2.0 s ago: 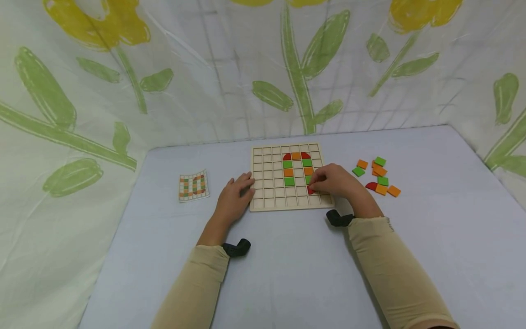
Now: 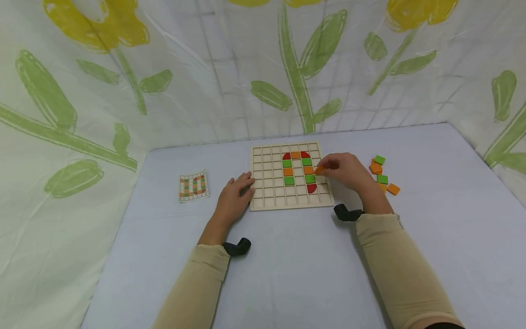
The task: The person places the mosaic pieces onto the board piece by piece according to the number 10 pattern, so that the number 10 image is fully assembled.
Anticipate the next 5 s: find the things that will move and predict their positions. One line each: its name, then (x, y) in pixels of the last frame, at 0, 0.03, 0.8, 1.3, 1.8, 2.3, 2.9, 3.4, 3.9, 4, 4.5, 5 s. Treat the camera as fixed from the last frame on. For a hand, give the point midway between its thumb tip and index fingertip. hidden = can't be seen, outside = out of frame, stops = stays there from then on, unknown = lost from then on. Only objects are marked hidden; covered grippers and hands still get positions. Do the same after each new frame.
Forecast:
orange square tile: (320, 170) (316, 172) (301, 189) stops
red quarter-circle tile: (372, 184) (372, 184) (372, 184) (372, 184) (372, 184) (372, 184) (372, 184) (369, 183) (350, 181) (345, 180) (295, 183) (290, 189)
right hand: (316, 171) (314, 173) (296, 188) (297, 187) (333, 164) (358, 167) (378, 166) (366, 183) (352, 183) (346, 180) (292, 181) (285, 187)

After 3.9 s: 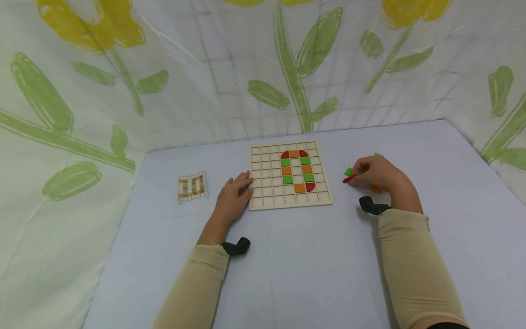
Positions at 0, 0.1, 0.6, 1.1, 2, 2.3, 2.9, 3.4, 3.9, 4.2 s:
red quarter-circle tile: (348, 179) (343, 178) (294, 182) (288, 188) stops
orange square tile: (369, 163) (369, 163) (369, 163) (369, 163) (369, 163) (369, 163) (366, 163) (363, 164) (342, 160) (290, 156)
right hand: (350, 181) (344, 179) (290, 180) (283, 186) (284, 191) (297, 178) (350, 170) (361, 161) (339, 162) (293, 155)

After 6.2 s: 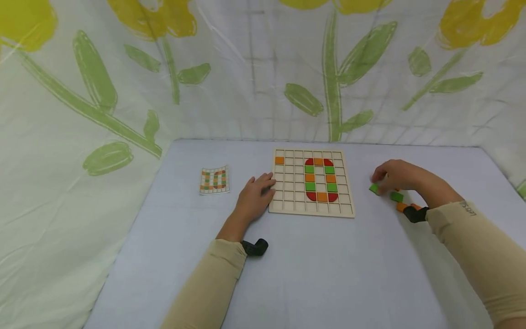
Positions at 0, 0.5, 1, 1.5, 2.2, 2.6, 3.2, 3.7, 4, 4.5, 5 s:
green square tile: (375, 189) (361, 181) (325, 162) (297, 155) (290, 161) stops
right hand: (371, 189) (358, 184) (321, 162) (295, 155) (286, 159) (286, 159) (286, 157) (358, 158) (399, 171) (402, 176) (397, 181)

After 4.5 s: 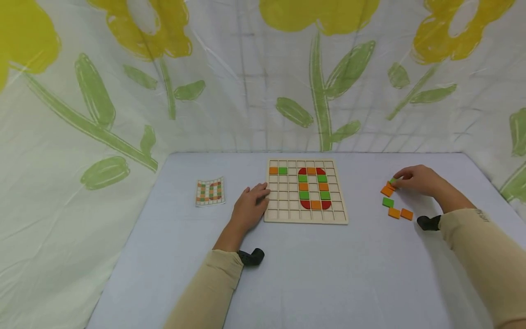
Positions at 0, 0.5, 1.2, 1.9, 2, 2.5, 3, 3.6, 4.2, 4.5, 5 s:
orange square tile: (390, 186) (390, 185) (383, 174) (293, 171) (288, 175) (282, 178) stops
green square tile: (394, 183) (399, 182) (401, 186) (401, 186) (401, 186) (401, 186) (401, 186) (402, 185) (402, 184) (402, 183) (377, 177)
right hand: (391, 182) (387, 186) (376, 178) (291, 172) (286, 174) (279, 176) (292, 168) (374, 177) (396, 186) (395, 186) (371, 178)

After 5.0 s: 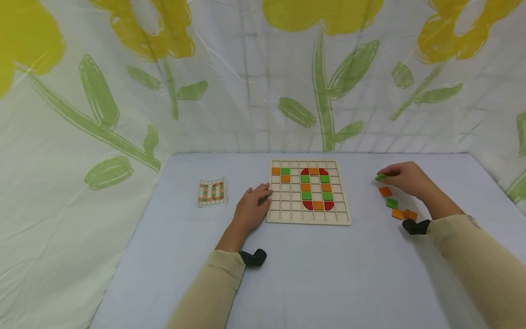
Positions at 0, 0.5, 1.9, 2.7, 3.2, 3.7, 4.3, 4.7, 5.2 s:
green square tile: (381, 177) (305, 178) (285, 186) stops
orange square tile: (385, 192) (385, 192) hidden (384, 190) (365, 182) (307, 186) (286, 195) stops
right hand: (375, 178) (304, 178) (335, 171) (380, 192) (361, 185) (305, 185) (282, 194) (285, 193) (353, 184)

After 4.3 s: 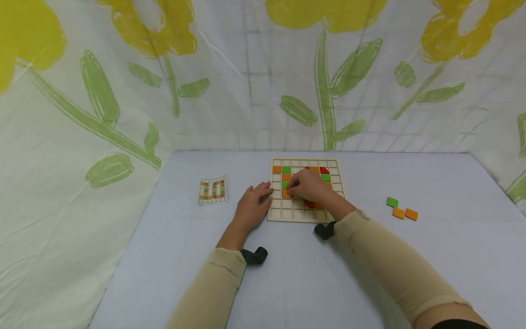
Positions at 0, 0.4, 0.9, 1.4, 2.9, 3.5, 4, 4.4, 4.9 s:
green square tile: (392, 202) (392, 202) (392, 202) (391, 201) (287, 203) stops
orange square tile: (399, 213) (399, 213) (399, 213) (399, 213) (399, 213) (398, 213) (398, 213) (387, 210) (324, 194)
right hand: (283, 193) (286, 191) (354, 183) (386, 203) (283, 203) (352, 196) (389, 214) (379, 213) (319, 195)

